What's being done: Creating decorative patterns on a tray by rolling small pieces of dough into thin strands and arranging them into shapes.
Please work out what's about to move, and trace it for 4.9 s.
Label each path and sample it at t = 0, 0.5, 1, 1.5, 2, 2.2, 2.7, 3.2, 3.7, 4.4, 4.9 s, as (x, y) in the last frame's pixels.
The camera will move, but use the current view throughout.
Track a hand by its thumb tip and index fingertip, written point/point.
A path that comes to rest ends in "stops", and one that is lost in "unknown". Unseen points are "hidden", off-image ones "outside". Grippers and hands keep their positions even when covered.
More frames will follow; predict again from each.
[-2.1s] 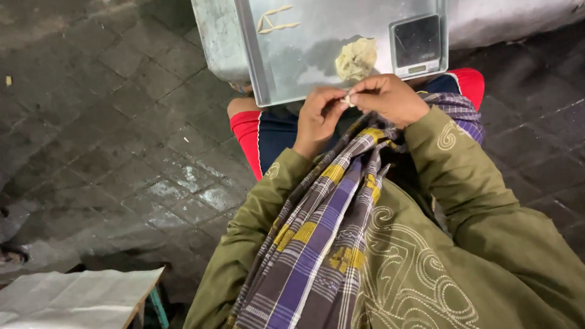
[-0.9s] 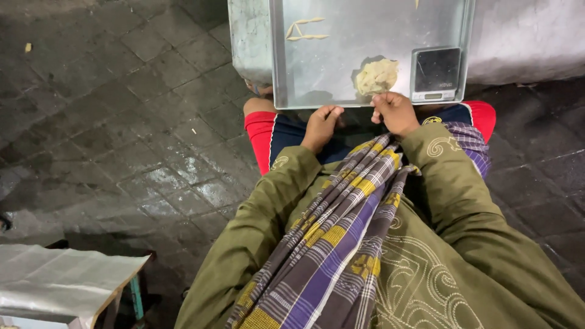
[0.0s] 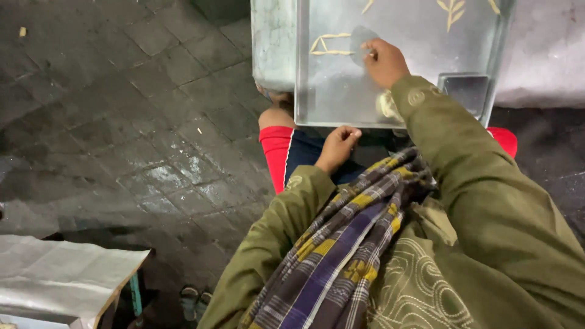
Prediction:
small dough piece: (367, 50) (371, 58) (375, 66) (402, 134) (413, 141) (413, 145) (403, 152) (399, 153) (401, 142) (391, 135) (386, 135)
small dough piece: hidden (355, 136) (373, 135) (397, 135) (398, 138) (400, 143) (399, 151) (395, 153) (385, 142) hidden hidden
left hand: (359, 133)/(358, 136) (360, 135)/(360, 133) (348, 123)/(356, 118) (396, 131)/(399, 126) (397, 137)/(399, 131) (397, 141)/(400, 136) (397, 151)/(398, 144) (396, 153)/(397, 146) (381, 142)/(385, 136) (360, 134)/(369, 134) (373, 143)/(377, 143)
right hand: (366, 56)/(365, 52) (351, 47)/(347, 35) (370, 71)/(373, 71) (405, 135)/(408, 131) (413, 145)/(415, 139) (411, 148)/(414, 142) (402, 156)/(405, 147) (397, 156)/(399, 149) (406, 142)/(404, 134) (389, 137)/(386, 137) (387, 140)/(384, 137)

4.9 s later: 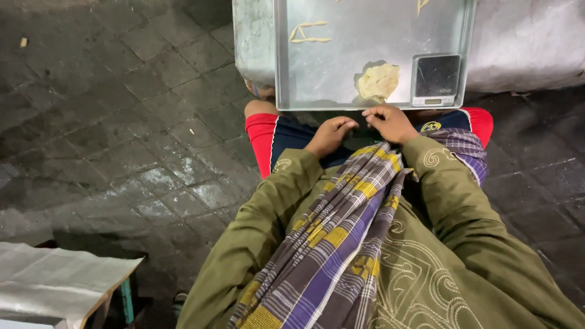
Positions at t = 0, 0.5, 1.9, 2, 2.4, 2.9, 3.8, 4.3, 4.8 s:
small dough piece: (366, 113) (365, 113) (368, 113) (366, 111) hidden hidden (351, 120) (356, 115) (361, 110)
small dough piece: hidden hidden hidden hidden hidden hidden (345, 87) (369, 81) (358, 78)
left hand: (354, 122)/(358, 123) (354, 124)/(358, 121) (342, 114)/(349, 113) (342, 115)/(348, 110) (342, 115)/(347, 110) (343, 115)/(347, 110) (325, 92)/(357, 92) (363, 94)/(373, 73) (325, 80)/(365, 84)
right hand: (367, 119)/(364, 116) (367, 118)/(363, 116) (369, 114)/(365, 115) (369, 115)/(364, 113) (370, 114)/(366, 109) (370, 114)/(367, 109) (366, 116)/(361, 105) (390, 105)/(402, 65) (399, 92)/(406, 47)

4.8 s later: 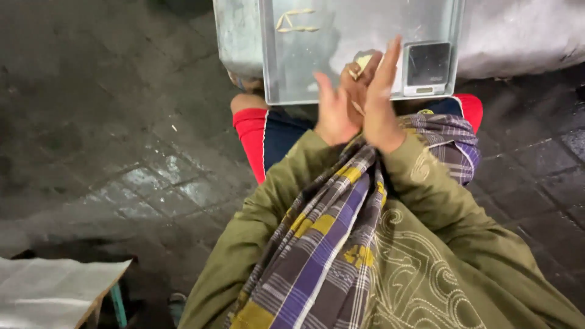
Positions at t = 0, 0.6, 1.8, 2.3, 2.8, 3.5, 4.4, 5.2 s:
small dough piece: (357, 107) hidden (321, 16) (320, 12) stops
small dough piece: (353, 73) (357, 88) (332, 108) (334, 107) (333, 107) (333, 106) (331, 107) hidden
left hand: (319, 76)/(361, 79) (332, 87)/(372, 76) (343, 106)/(338, 116) (344, 105)/(340, 115) (343, 104)/(339, 114) (343, 104)/(340, 114) (334, 112)/(331, 96) (367, 94)/(386, 57)
right hand: (398, 90)/(403, 40) (370, 74)/(393, 40) (323, 16)/(325, 13) (321, 13)/(322, 10) (322, 17)/(323, 11) (321, 16)/(321, 8) (336, 105)/(333, 99) (381, 74)/(413, 31)

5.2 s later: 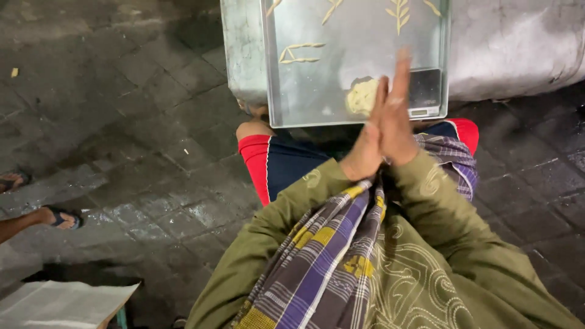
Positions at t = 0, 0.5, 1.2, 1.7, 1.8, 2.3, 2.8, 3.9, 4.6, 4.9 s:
small dough piece: hidden hidden hidden (331, 118) (331, 117) (333, 77) (321, 62) stops
left hand: (359, 115)/(376, 83) (331, 100)/(347, 71) (313, 112)/(333, 80) (290, 92)/(341, 69) (292, 94)/(338, 70) (308, 112)/(328, 107) (339, 128)/(347, 131) stops
right hand: (370, 97)/(396, 61) (351, 119)/(371, 74) (334, 99)/(357, 59) (345, 99)/(343, 102) (333, 116)/(334, 116) (337, 79)/(339, 79) (324, 61)/(329, 61) stops

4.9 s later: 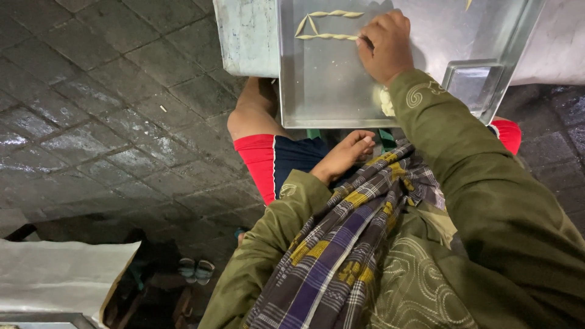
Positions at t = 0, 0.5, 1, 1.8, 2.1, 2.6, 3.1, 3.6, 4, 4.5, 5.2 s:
left hand: (369, 139)/(374, 136) (369, 138)/(374, 136) (369, 139)/(374, 137) (369, 138)/(374, 137) (369, 137)/(373, 135) (370, 139)/(375, 137) (365, 139)/(367, 137) (356, 135)/(356, 133) (354, 130)/(352, 125) (350, 128)/(350, 125) (344, 118)/(345, 118)
right hand: (359, 40)/(362, 39) (360, 39)/(363, 37) (361, 39)/(364, 39) (354, 43)/(366, 16) (356, 43)/(366, 19) (356, 45)/(367, 36) (437, 103)/(434, 95) (413, 95)/(417, 93) (423, 99)/(426, 93) (417, 88)/(407, 76) (431, 79)/(430, 79)

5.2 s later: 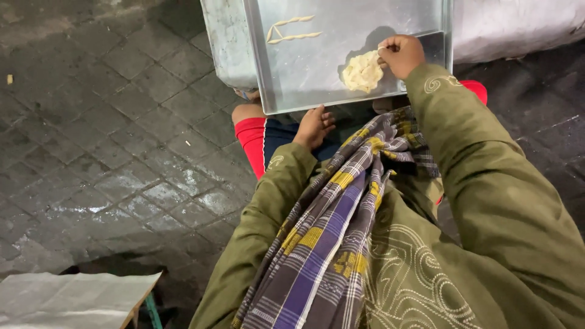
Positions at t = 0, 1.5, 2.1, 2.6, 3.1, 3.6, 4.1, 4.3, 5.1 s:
small dough piece: (381, 49) (419, 48) (427, 55) (410, 61) (347, 115) (354, 120) (350, 124) (352, 120) (361, 107)
left hand: (321, 104)/(325, 107) (327, 106)/(328, 110) (326, 107)/(329, 110) (335, 108)/(338, 104) (343, 115)/(343, 105) (347, 120)/(347, 115) (348, 123)/(345, 120) (353, 122)/(350, 113) (324, 115)/(333, 111)
right hand: (380, 50)/(379, 50) (415, 51)/(421, 52) (437, 48)/(429, 49) (410, 67)/(414, 60) (351, 117)/(345, 108) (356, 118)/(357, 109) (350, 127)/(350, 119) (357, 120)/(357, 112) (365, 105)/(359, 103)

